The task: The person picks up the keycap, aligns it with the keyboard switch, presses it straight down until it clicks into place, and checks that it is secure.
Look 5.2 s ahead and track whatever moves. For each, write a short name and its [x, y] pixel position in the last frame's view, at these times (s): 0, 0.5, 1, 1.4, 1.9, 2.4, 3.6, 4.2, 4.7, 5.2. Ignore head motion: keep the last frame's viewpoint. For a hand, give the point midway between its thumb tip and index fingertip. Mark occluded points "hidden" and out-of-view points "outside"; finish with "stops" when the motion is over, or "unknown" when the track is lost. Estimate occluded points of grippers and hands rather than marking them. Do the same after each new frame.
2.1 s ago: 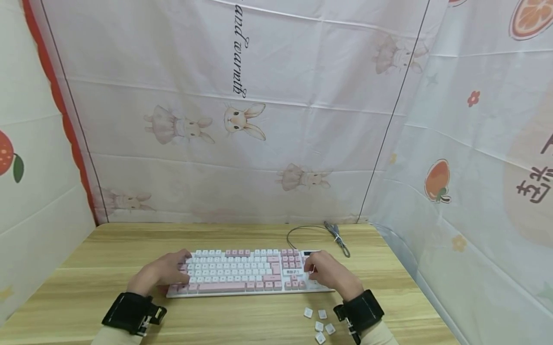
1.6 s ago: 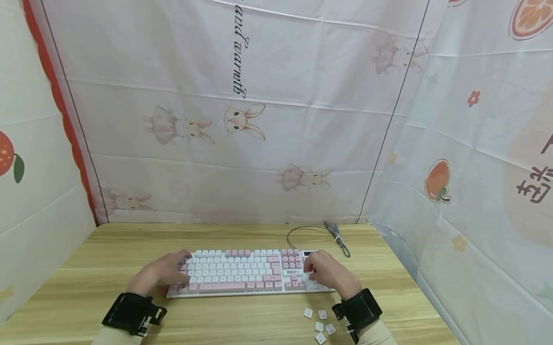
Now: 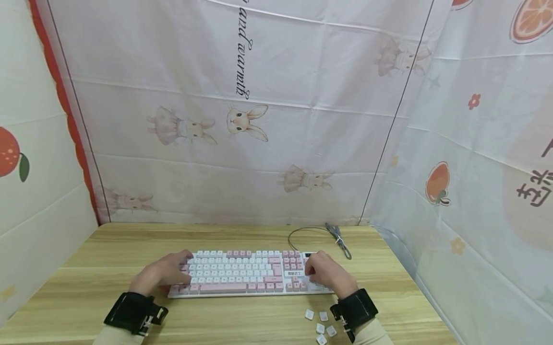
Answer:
right hand: [304, 278] [305, 277] [305, 278] [304, 278] [304, 278] [305, 278] [309, 274] [314, 276] stops

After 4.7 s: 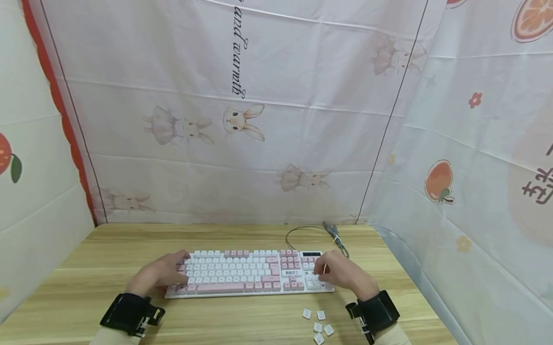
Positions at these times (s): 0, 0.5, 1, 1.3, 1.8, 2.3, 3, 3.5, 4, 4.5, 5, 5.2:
right hand: [313, 277] [312, 279] [312, 282] [310, 285] [306, 294] [306, 297] [299, 306] stops

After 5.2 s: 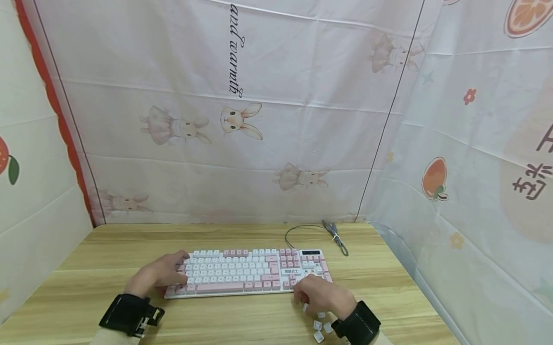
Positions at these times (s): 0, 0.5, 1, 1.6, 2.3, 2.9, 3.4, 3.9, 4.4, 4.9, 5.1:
white keycap: [305, 308] [305, 307] [305, 306] [306, 304] [305, 299] [304, 293] [300, 292] [303, 291] [303, 288] [302, 285] [303, 283]
right hand: [297, 308] [298, 309] [298, 308] [299, 309] [299, 302] [296, 299] [292, 293] [295, 296] [294, 294] [293, 285] [295, 284]

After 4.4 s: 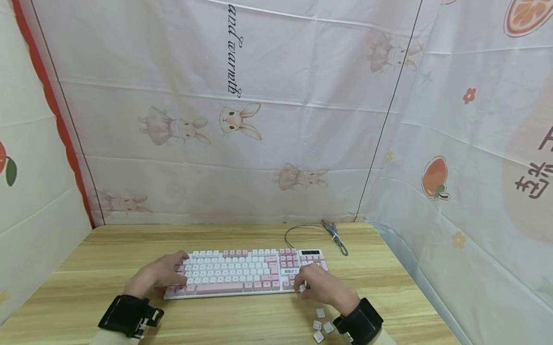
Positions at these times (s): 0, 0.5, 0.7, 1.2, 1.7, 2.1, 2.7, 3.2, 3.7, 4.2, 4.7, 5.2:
white keycap: [302, 288] [302, 285] [303, 283] [304, 280] [306, 277] [308, 275] [310, 273] [312, 272] [314, 272] [315, 270] stops
right hand: [293, 294] [293, 285] [295, 284] [297, 281] [300, 279] [301, 276] [304, 273] [306, 273] [308, 273] [308, 271] stops

